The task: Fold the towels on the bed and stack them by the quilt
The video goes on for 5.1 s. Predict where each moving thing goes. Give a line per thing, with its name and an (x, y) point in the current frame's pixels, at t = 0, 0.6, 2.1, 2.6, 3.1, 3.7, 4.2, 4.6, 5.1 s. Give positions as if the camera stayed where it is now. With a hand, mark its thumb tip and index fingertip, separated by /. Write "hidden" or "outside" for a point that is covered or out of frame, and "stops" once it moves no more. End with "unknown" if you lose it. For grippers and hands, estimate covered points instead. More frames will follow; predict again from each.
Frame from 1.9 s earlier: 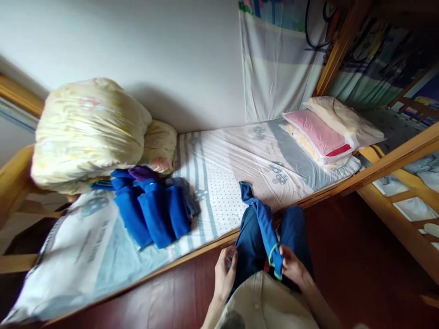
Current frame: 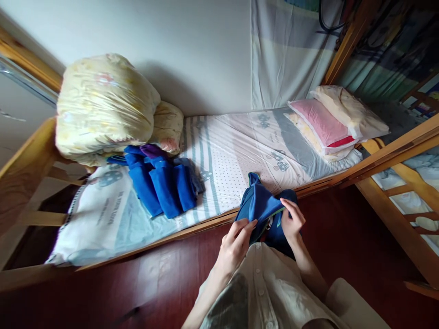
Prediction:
blue towel with green trim: (261, 203) (243, 207) (227, 221) (195, 211) (207, 198) (246, 175) (248, 181) (258, 169) (247, 137)
left hand: (246, 230)/(256, 223) (201, 216)/(207, 210) (214, 215)/(226, 209) unknown
right hand: (287, 206)/(279, 201) (271, 223)/(268, 224) (257, 216)/(250, 216) (301, 211)/(295, 205) (315, 210)/(312, 209) (331, 154)/(331, 156) (341, 156)/(343, 156) (316, 136)/(316, 135) (304, 132)/(300, 131)

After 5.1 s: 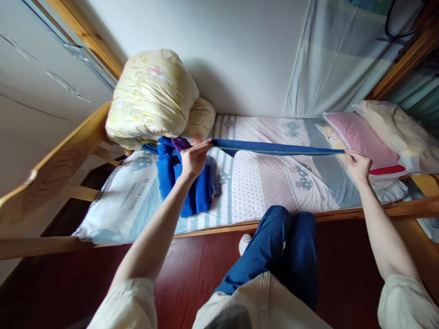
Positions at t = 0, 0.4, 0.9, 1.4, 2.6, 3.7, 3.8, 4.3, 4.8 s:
blue towel with green trim: (276, 149) (269, 176) (267, 183) (268, 179) stops
left hand: (207, 147)/(212, 145) (225, 201)/(229, 202) (220, 210)/(223, 212) (240, 200)/(240, 195) (249, 203)/(249, 194) (268, 191)/(270, 183) (276, 191)/(279, 183) (240, 193)/(244, 186) (247, 192)/(251, 185)
right hand: (345, 155)/(341, 153) (314, 190)/(311, 190) (314, 205)/(309, 206) (300, 192)/(298, 189) (286, 189)/(285, 182) (298, 190)/(299, 181) stops

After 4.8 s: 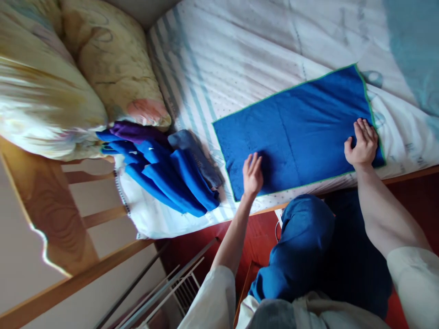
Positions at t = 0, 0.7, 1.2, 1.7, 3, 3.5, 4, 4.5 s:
left hand: (258, 167)/(261, 154) (247, 143)/(239, 130) (252, 133)/(245, 121) (280, 164)/(281, 150) stops
right hand: (347, 137)/(352, 123) (348, 138)/(352, 123) (347, 138)/(352, 123) (348, 140)/(351, 122) (346, 106)/(352, 91) (263, 141)/(255, 130) (341, 80)/(349, 63) (357, 148)/(355, 131)

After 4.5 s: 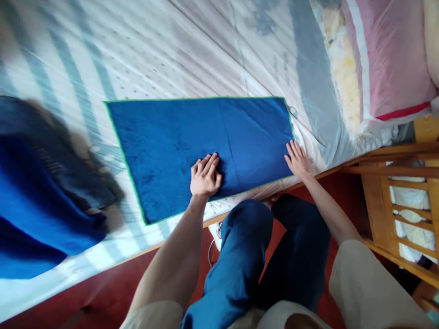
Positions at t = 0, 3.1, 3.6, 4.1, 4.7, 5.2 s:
blue towel with green trim: (209, 151) (238, 159) (238, 201) hidden hidden hidden
left hand: (219, 173)/(221, 158) (215, 95)/(217, 95) (125, 30)/(149, 36) unknown

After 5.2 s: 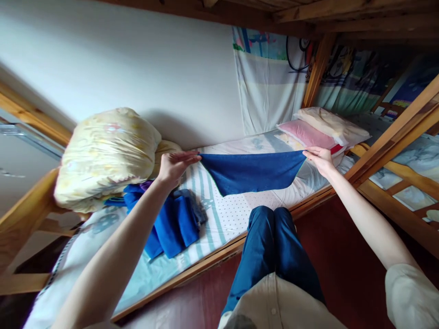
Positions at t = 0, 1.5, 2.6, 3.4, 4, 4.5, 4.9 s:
blue towel with green trim: (252, 172) (244, 192) (246, 198) (245, 199) (246, 201) (244, 197) (244, 197)
left hand: (203, 156)/(197, 153) (222, 221)/(218, 220) (219, 228)/(216, 228) (220, 199)/(217, 200) unknown
right hand: (300, 151)/(303, 149) (273, 203)/(273, 201) unknown

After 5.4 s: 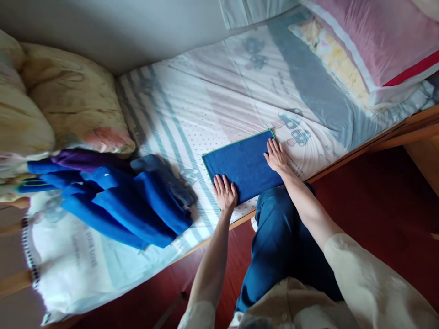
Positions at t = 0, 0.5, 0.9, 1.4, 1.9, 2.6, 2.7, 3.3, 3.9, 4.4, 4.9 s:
right hand: (263, 154)/(264, 141) (254, 165)/(251, 153) (253, 161)/(249, 148) (261, 168)/(259, 155) (256, 186)/(250, 171) (288, 173)/(287, 164) (290, 173)/(289, 165) (291, 172)/(291, 168) (286, 171)/(285, 167) (285, 160)/(285, 161) (287, 167)/(290, 172)

